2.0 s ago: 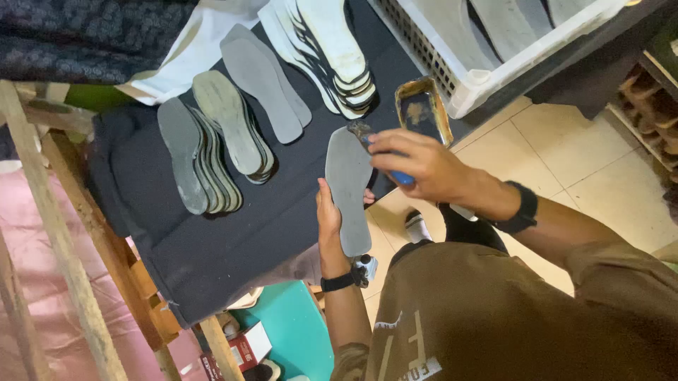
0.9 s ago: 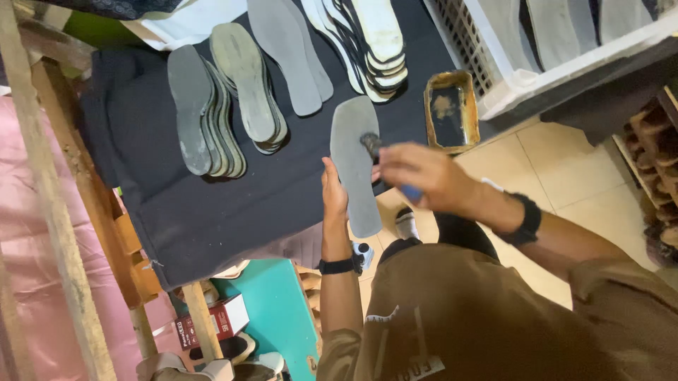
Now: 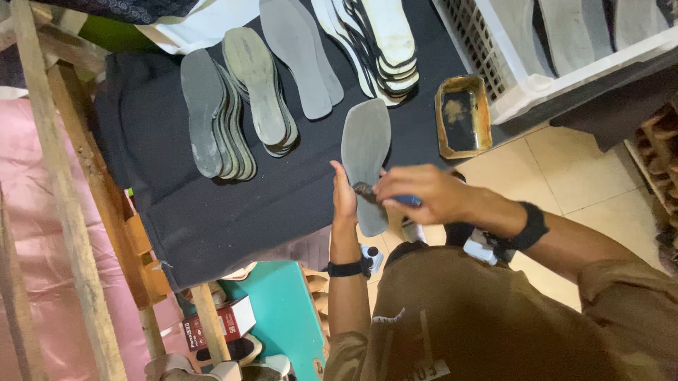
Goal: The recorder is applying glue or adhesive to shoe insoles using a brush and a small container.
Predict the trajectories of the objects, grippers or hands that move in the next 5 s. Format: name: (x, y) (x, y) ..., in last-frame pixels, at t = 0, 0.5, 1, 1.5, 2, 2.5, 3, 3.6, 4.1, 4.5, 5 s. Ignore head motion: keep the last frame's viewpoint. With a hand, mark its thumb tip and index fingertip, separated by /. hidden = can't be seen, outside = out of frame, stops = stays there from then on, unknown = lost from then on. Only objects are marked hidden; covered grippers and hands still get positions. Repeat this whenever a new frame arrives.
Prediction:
gray insole: (366, 163) (368, 163) (371, 164) (369, 163) (365, 163) (364, 162) (366, 168) (361, 177) (362, 184) (417, 193) (579, 170)
blue-handled glue brush: (388, 196) (384, 179) (384, 162) (408, 121) (399, 229) (481, 132) (455, 122) (439, 133) stops
left hand: (329, 162)/(371, 161) (335, 160)/(365, 154) (341, 158)/(370, 154) (338, 156)/(377, 163) (332, 159)/(370, 159) (332, 159)/(370, 157) (334, 166)/(371, 159) (330, 173)/(364, 166) (331, 179)/(362, 170) (384, 190)/(415, 173) (540, 171)/(550, 137)
right hand: (388, 207)/(381, 199) (393, 197)/(381, 189) (390, 178)/(378, 169) (406, 129)/(404, 117) (405, 238)/(398, 230) (477, 136)/(474, 127) (440, 156)/(442, 139) (487, 196)/(484, 171) (568, 216)/(564, 208) (619, 225)/(611, 215) (647, 242)/(638, 209)

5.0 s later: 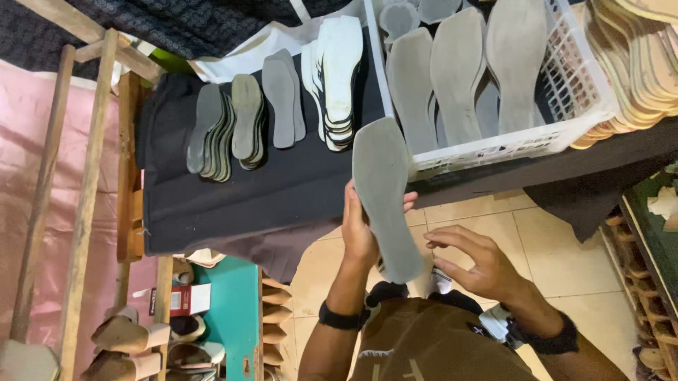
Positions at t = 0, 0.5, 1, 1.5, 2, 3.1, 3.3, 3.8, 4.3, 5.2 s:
gray insole: (385, 197) (341, 174) (299, 142) (338, 86) hidden outside hidden hidden hidden hidden
gray insole: (280, 102) (280, 102) (280, 102) (280, 102) (280, 102) (280, 102) (280, 102) (280, 102) (280, 102) (262, 101)
left hand: (348, 190)/(370, 170) (303, 182)/(313, 155) (250, 152)/(260, 129) (221, 155)/(249, 134) (207, 172)/(226, 158) (222, 179)/(238, 167) (223, 178)/(239, 167) (216, 186)/(229, 175) (171, 219)/(185, 208) (146, 227)/(162, 220)
right hand: (436, 266)/(429, 237) (380, 262)/(381, 206) (345, 199)/(336, 162) (396, 94)/(370, 61) outside (344, 26)/(343, 10) (330, 16)/outside (286, 29)/(275, 2) (139, 61)/(145, 52) (241, 130)/(256, 120)

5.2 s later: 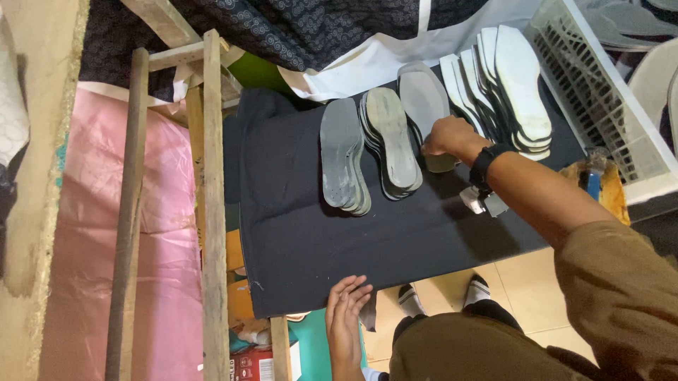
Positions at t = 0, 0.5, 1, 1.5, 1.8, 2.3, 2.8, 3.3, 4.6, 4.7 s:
gray insole: (427, 114) (447, 111) (482, 200) (573, 224) (573, 222) (580, 219) (580, 225) (572, 219) (557, 216) (556, 216)
blue-handled glue brush: (593, 178) (593, 178) (593, 178) (593, 178) (593, 178) (593, 178) (624, 177) outside (672, 189) (661, 189)
left hand: (344, 291)/(356, 277) (371, 273)/(381, 261) (462, 260)/(445, 219) (576, 224)/(549, 201) (581, 215)/(568, 204) (587, 212)/(576, 206) (581, 213)/(578, 211) (540, 206)/(575, 208) (527, 212)/(555, 205) (526, 212)/(556, 204)
right hand: (425, 150)/(441, 138) (443, 132)/(447, 142) (507, 263)/(513, 225) (625, 275)/(624, 238) (669, 235)/(674, 215) (659, 225)/(651, 202) (663, 217)/(654, 195) outside outside outside

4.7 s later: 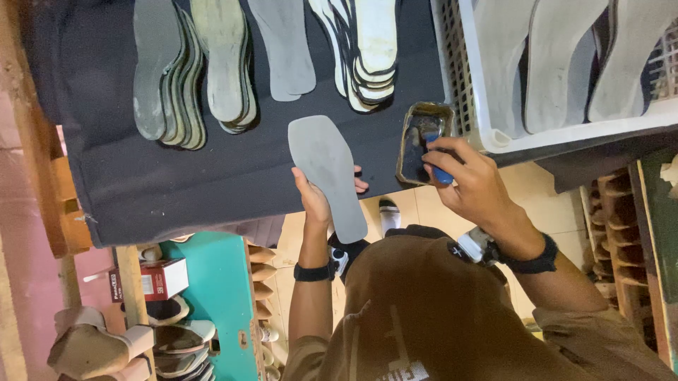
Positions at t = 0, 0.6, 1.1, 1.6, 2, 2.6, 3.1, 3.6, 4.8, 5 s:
gray insole: (329, 175) (329, 176) (330, 175) (335, 179) (342, 181) stops
blue-handled glue brush: (435, 155) (452, 163) (459, 171) (444, 184) (376, 160) (383, 151) (371, 200) (372, 197) (371, 158) (372, 199)
left hand: (292, 168)/(347, 159) (292, 167)/(346, 157) (293, 169)/(346, 158) (293, 168)/(350, 154) (304, 169)/(355, 163) (307, 168)/(358, 166) (298, 167)/(350, 150) (298, 162)/(348, 148) (305, 163)/(353, 165) (303, 165)/(345, 162)
right hand: (427, 169)/(426, 159) (448, 173)/(453, 166) (453, 181)/(462, 177) (424, 202)/(428, 197) (349, 190)/(338, 189) (354, 181)/(351, 175) (358, 233)/(350, 225) (378, 228)/(364, 222) (387, 192)/(378, 184) (384, 229)/(375, 220)

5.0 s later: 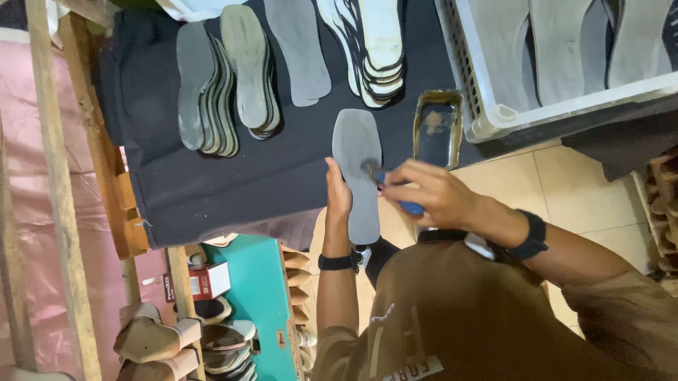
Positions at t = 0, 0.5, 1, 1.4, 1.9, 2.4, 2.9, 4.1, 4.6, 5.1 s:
gray insole: (360, 174) (359, 173) (360, 168) (351, 163) (342, 158) (337, 159) (337, 157) (337, 157) stops
blue-handled glue brush: (392, 188) (382, 179) (384, 168) (380, 223) (376, 235) (373, 220) (375, 211) (364, 220) (365, 201) (365, 198)
left hand: (324, 158)/(363, 156) (327, 159)/(367, 148) (332, 155)/(372, 156) (325, 155)/(365, 145) (312, 156)/(357, 141) (307, 159)/(353, 143) (307, 161)/(353, 142) (308, 161)/(349, 141) (306, 162)/(346, 141) (304, 163)/(343, 141)
right hand: (398, 204)/(387, 195) (394, 197)/(380, 189) (384, 178)/(380, 171) (383, 236)/(375, 229) (381, 248)/(373, 243) (375, 233)/(369, 228) (380, 223)/(371, 219) (374, 235)/(361, 229) (370, 211)/(362, 205) (366, 205)/(362, 201)

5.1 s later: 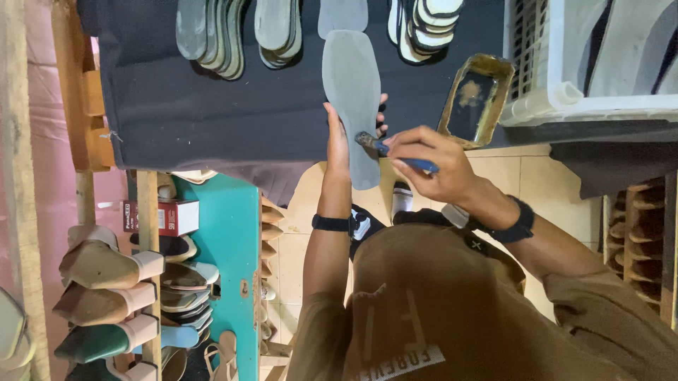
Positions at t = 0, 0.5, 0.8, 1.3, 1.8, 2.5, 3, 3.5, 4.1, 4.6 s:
gray insole: (355, 106) (353, 108) (356, 102) (362, 97) (379, 107) (379, 112) (374, 111) stops
blue-handled glue brush: (396, 153) (399, 164) (389, 187) (373, 180) (380, 94) (366, 125) (356, 161) (404, 75) (425, 142) (458, 77)
left hand: (323, 102)/(371, 89) (321, 105)/(370, 91) (324, 97)/(375, 85) (330, 90)/(381, 84) (353, 95)/(393, 102) (355, 93)/(399, 103) (347, 91)/(394, 99) (349, 95)/(395, 104) (343, 91)/(389, 95) (347, 93)/(394, 98)
right hand: (395, 162)/(392, 156) (397, 173)/(395, 167) (394, 203)/(386, 195) (381, 198)/(372, 188) (380, 106)/(381, 99) (368, 137)/(367, 128) (362, 177)/(354, 167) (401, 89)/(399, 76) (427, 152)/(429, 140) (427, 106)/(440, 79)

